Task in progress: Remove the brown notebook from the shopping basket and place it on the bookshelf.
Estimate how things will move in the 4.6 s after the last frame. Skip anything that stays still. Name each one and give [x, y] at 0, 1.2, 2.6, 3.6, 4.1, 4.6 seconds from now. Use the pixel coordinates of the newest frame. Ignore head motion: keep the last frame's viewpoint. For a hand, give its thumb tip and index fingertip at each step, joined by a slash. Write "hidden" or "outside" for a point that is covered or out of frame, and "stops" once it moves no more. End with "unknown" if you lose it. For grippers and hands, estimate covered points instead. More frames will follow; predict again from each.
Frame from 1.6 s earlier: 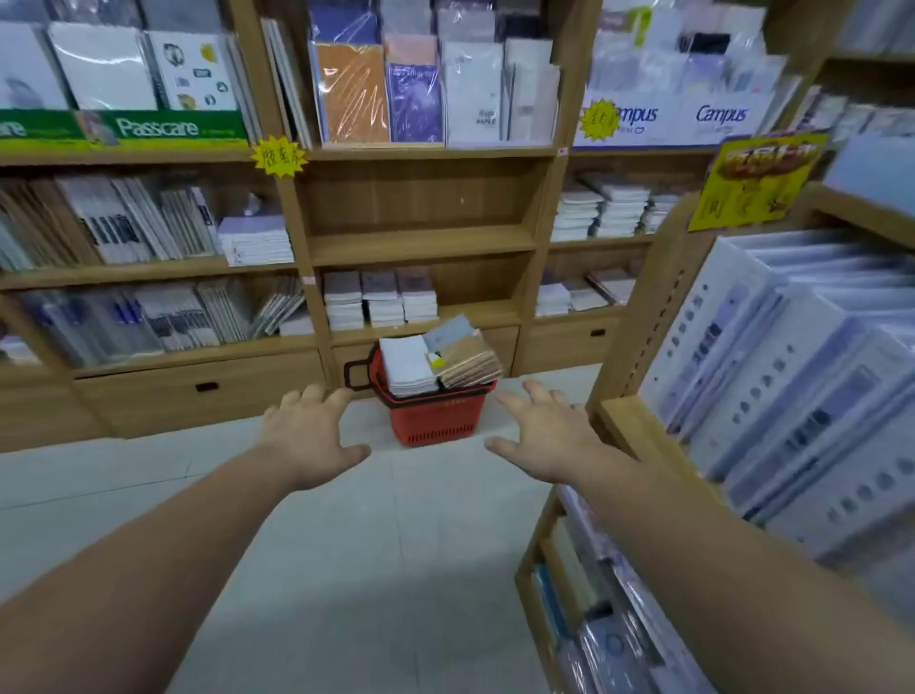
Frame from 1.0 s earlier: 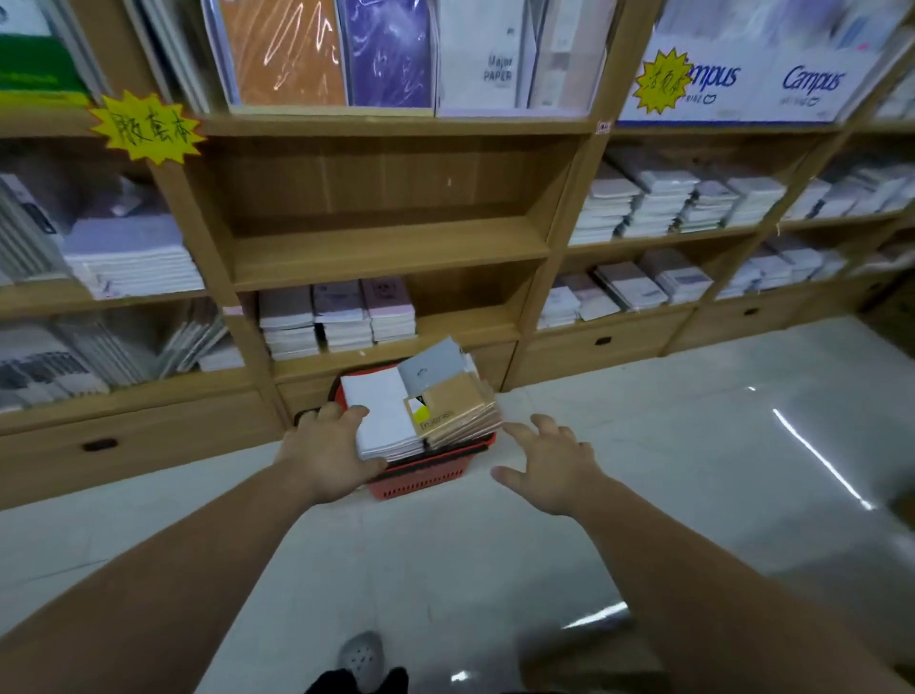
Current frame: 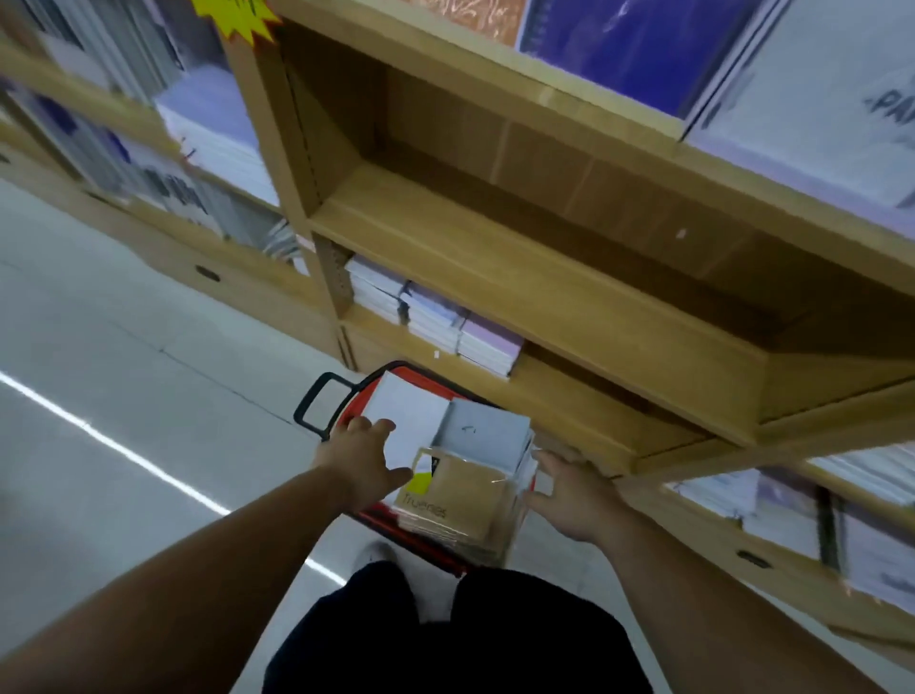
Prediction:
stack of brown Truenes notebooks: [456, 498] [453, 498] [453, 520] [461, 547] [459, 551] [491, 530]
left hand: [413, 471]/[391, 420] [456, 510]/[415, 508] [449, 537]/[404, 533] [455, 569]/[410, 559] [454, 570]/[411, 554] [480, 544]/[442, 505]
right hand: [515, 487]/[531, 450] [459, 483]/[444, 456] [454, 511]/[448, 465] [471, 547]/[460, 496] [467, 540]/[462, 498] [510, 524]/[511, 478]

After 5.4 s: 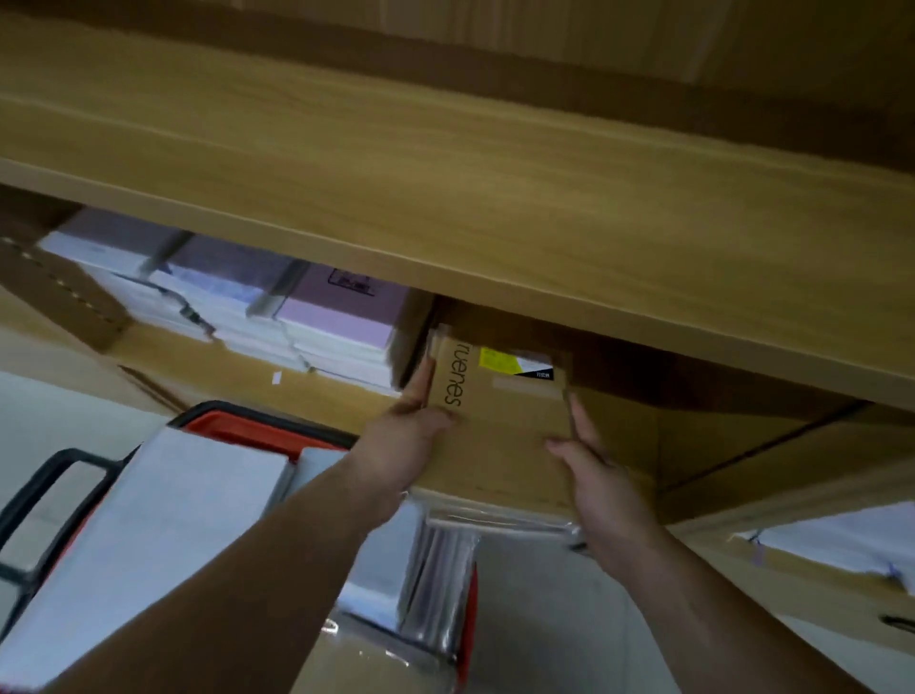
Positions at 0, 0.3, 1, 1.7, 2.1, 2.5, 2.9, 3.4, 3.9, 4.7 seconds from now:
stack of brown Truenes notebooks: [496, 429] [500, 375] [495, 366] [480, 350] [474, 339] stops
stack of brown Truenes notebooks: [372, 665] [372, 665] [372, 665] [372, 665] [372, 665] [372, 665] [372, 665] outside outside outside
left hand: [457, 421]/[443, 356] [469, 367]/[465, 352] [469, 425]/[474, 361] [477, 407]/[494, 364] [477, 401]/[499, 360] [448, 403]/[455, 351] [342, 511]/[315, 459] outside outside outside
right hand: [547, 436]/[568, 382] [544, 385]/[546, 374] [532, 374]/[535, 369] [483, 417]/[510, 343] [496, 367]/[494, 344] [495, 385]/[511, 349] [384, 520]/[377, 451] outside/[315, 646] outside/[368, 635] [417, 693]/outside

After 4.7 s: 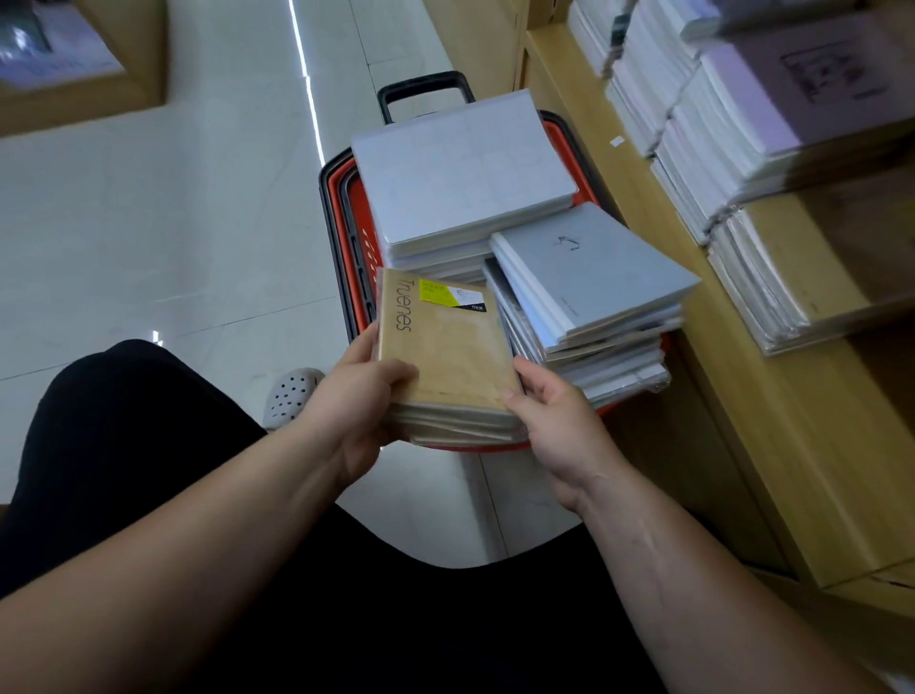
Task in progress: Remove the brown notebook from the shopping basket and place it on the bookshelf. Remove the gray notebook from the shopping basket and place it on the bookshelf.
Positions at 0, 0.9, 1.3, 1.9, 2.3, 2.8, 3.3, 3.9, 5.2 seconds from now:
stack of brown Truenes notebooks: [446, 351] [407, 345] [514, 170] [901, 240] [890, 219] [887, 216] [899, 219] [890, 207] [890, 207]
stack of gray penguin notebooks: [593, 272] [593, 272] [593, 272] [593, 272] [593, 272] [593, 272] [593, 272] [593, 272] [548, 311]
left hand: [410, 377]/[413, 315] [351, 368]/[356, 286] [428, 201]/[443, 88] [849, 200]/[859, 157] [795, 200]/[841, 153] [763, 251]/[857, 184] [794, 276]/[910, 216] [781, 204]/[844, 118] [525, 306]/[515, 232]
right hand: [508, 402]/[491, 373] [460, 376]/[457, 330] [562, 237]/[624, 159] outside [887, 265]/outside outside/[882, 243] [914, 265]/[858, 263] [880, 284]/outside [600, 319]/[614, 288]

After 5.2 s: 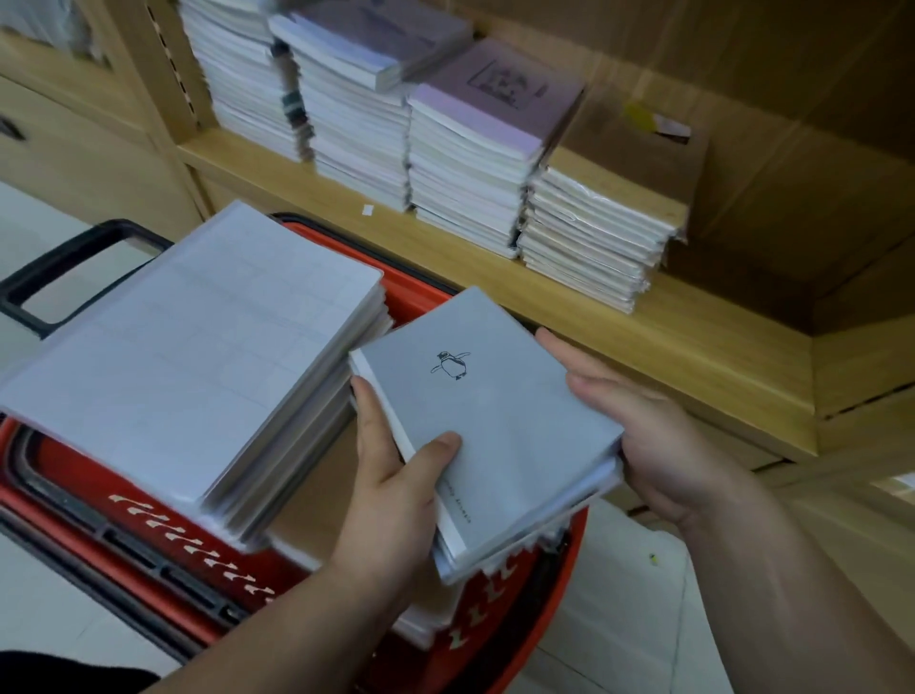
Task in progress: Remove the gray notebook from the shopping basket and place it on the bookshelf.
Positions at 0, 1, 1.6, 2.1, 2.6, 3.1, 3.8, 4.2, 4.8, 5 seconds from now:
stack of gray penguin notebooks: [486, 418] [594, 426] outside [786, 330] [787, 330] [760, 286] [745, 267] [732, 256] stops
stack of white illustrated notebooks: hidden hidden [554, 452] [554, 452] [554, 452] [554, 452] [554, 452] [554, 452] [554, 452] [525, 452]
left hand: [452, 432]/[367, 358] [501, 427]/[498, 278] [795, 319]/[816, 193] [721, 310]/[753, 260] [684, 417]/[739, 288] [661, 331]/[730, 258] [631, 324]/[672, 242] [632, 325]/[661, 239] [572, 361]/[546, 296] [512, 413]/[473, 366]
right hand: [553, 387]/[528, 345] [609, 452]/[644, 377] [906, 401]/outside [818, 363]/[846, 329] [720, 429]/[823, 336] [717, 366]/[817, 293] [711, 350]/[809, 283] [737, 306]/[794, 274] [692, 315]/[699, 278] [546, 387]/[536, 355]

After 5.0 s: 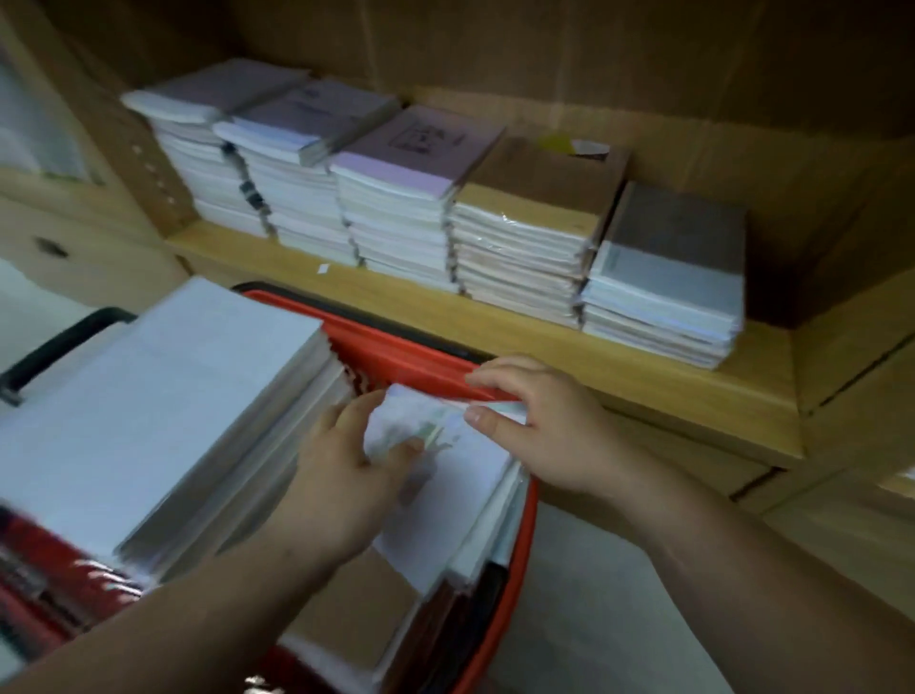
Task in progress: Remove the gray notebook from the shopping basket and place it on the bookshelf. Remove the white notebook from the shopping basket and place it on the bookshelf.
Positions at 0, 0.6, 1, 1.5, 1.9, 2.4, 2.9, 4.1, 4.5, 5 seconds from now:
stack of white illustrated notebooks: [436, 479] [411, 479] [415, 475] [431, 459] [491, 330] [740, 208] [686, 224] [685, 230] [681, 225] [681, 225]
left hand: [424, 439]/[401, 398] [394, 488]/[372, 463] [409, 495]/[369, 465] [396, 488]/[367, 388] [430, 369]/[365, 226] [686, 237]/[685, 183] [632, 293]/[629, 214] [593, 319]/[618, 220] [617, 332]/[662, 219] [617, 335]/[657, 218]
right hand: [461, 410]/[461, 381] [468, 417]/[472, 375] [468, 417]/[471, 410] [494, 425]/[490, 384] [568, 354]/[590, 270] [774, 232]/[824, 188] [728, 229]/[749, 222] [649, 318]/[760, 252] [652, 334]/[781, 233] [643, 320]/[742, 229]

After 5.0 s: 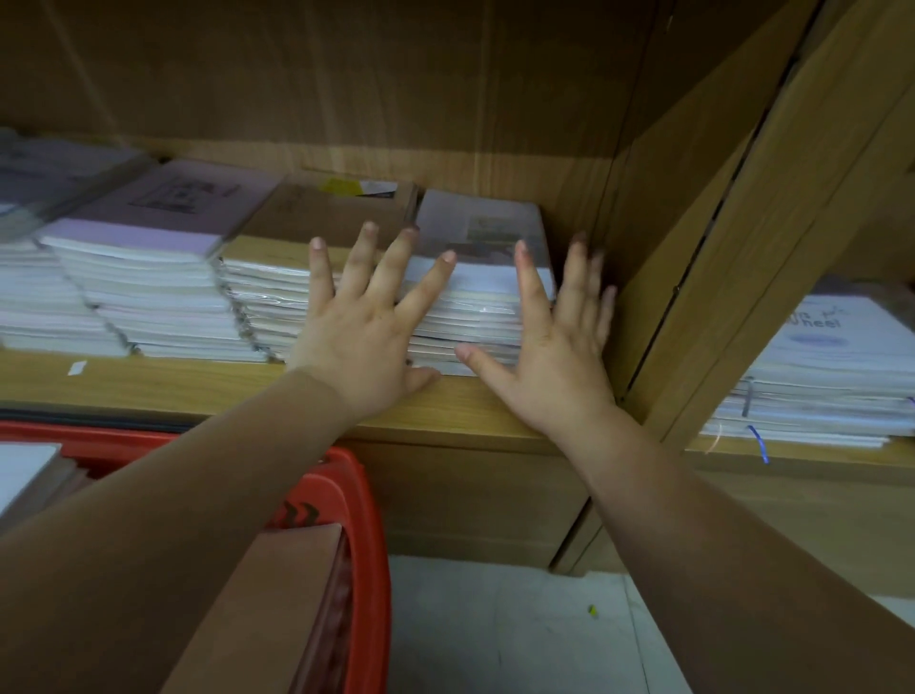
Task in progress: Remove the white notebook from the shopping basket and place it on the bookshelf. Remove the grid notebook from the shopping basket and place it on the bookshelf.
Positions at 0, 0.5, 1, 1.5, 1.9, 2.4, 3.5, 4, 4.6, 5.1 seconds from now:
stack of white grid notebooks: [21, 472] [21, 472] outside outside outside outside hidden outside outside outside
left hand: [441, 367]/[441, 244] outside outside outside outside outside unknown
right hand: [458, 347]/[518, 242] outside/[21, 429] outside outside outside outside/[1, 608] unknown

